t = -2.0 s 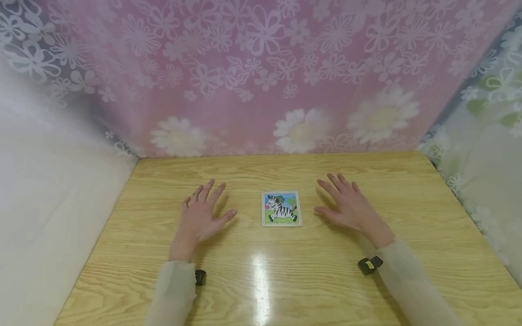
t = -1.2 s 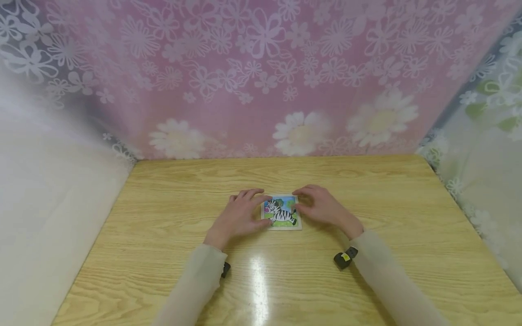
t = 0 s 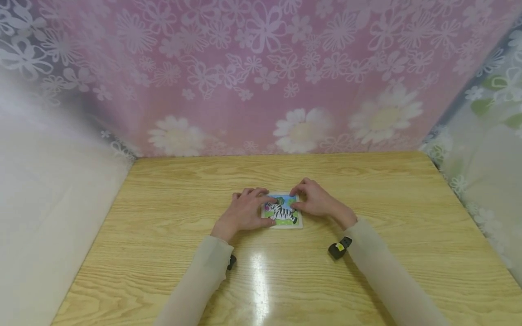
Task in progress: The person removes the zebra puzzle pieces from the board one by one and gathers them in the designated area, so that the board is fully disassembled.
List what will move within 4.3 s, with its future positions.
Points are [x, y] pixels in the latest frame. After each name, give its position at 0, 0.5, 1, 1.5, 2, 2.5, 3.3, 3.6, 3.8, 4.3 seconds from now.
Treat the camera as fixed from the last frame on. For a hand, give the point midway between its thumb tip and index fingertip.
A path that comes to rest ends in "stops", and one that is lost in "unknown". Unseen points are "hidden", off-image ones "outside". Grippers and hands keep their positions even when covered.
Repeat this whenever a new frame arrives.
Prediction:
puzzle piece with blue sky and green tree: [290, 200] [290, 200] [290, 200] [290, 200] [291, 198] [291, 199] [293, 197] [305, 193] [320, 191] [335, 187]
right hand: [296, 202] [296, 201] [296, 201] [296, 200] [296, 200] [296, 199] [299, 195] [312, 189] [326, 187] [341, 185]

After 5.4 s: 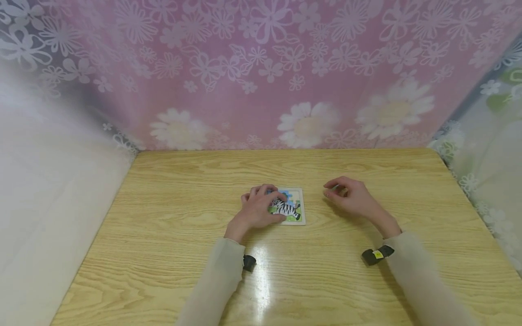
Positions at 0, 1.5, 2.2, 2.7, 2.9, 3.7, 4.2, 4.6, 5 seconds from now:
puzzle piece with zebra rump and sky: [295, 206] [295, 206] [296, 205] [296, 205] [296, 205] [325, 194] [347, 188] [353, 186] [355, 185]
right hand: [330, 191] [303, 206] [302, 206] [302, 202] [303, 202] [336, 191] [358, 184] [363, 182] [364, 181]

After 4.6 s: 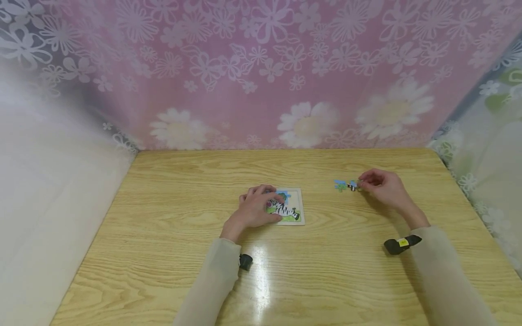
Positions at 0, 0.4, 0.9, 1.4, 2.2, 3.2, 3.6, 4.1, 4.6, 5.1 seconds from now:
right hand: [363, 182] [364, 181] [364, 181] [353, 189] [322, 206] [300, 214] [300, 214] [300, 214] [300, 214] [302, 211]

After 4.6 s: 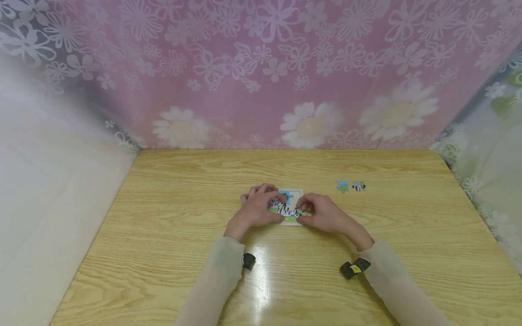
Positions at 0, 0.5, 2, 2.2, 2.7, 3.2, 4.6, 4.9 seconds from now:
puzzle piece with zebra hind leg and grass: [300, 213] [298, 214] [346, 196] [355, 191] [370, 186] [376, 185] hidden [374, 185]
left hand: [290, 210] [290, 210] [290, 210] [290, 210] [290, 211] [290, 211] [285, 199] [285, 200]
right hand: [302, 215] [305, 211] [353, 192] [363, 188] [379, 181] [384, 180] [343, 184] [327, 186]

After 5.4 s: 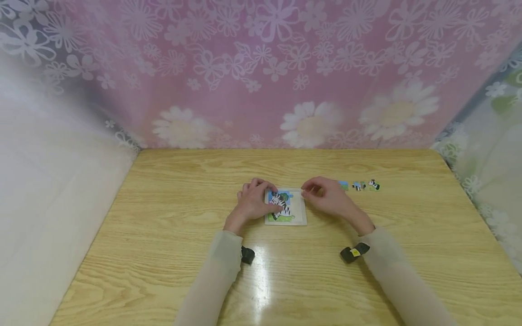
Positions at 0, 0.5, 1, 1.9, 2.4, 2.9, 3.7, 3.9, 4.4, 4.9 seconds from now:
puzzle piece with zebra ear and sky: [284, 196] [284, 196] [284, 195] [285, 195] [300, 194] [324, 196] [345, 200] stops
left hand: [285, 199] [285, 199] [285, 199] [285, 199] [285, 200] [285, 210] stops
right hand: [308, 192] [298, 195] [297, 197] [298, 194] [313, 194] [336, 197] [358, 200] [358, 200] [357, 199] [333, 197]

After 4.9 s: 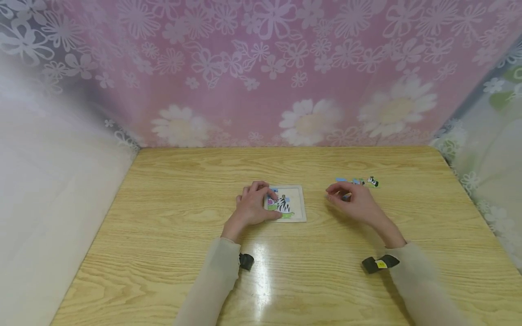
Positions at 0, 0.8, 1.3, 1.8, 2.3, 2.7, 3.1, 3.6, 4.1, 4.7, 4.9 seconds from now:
puzzle piece with striped zebra body: [284, 203] [284, 203] [284, 203] [284, 203] [284, 203] [284, 203] [283, 203] [284, 202] [286, 202] [303, 196] [312, 195]
right hand: [332, 194] [299, 200] [293, 202] [293, 203] [293, 203] [293, 202] [293, 202] [293, 202] [294, 199] [312, 193] [320, 192]

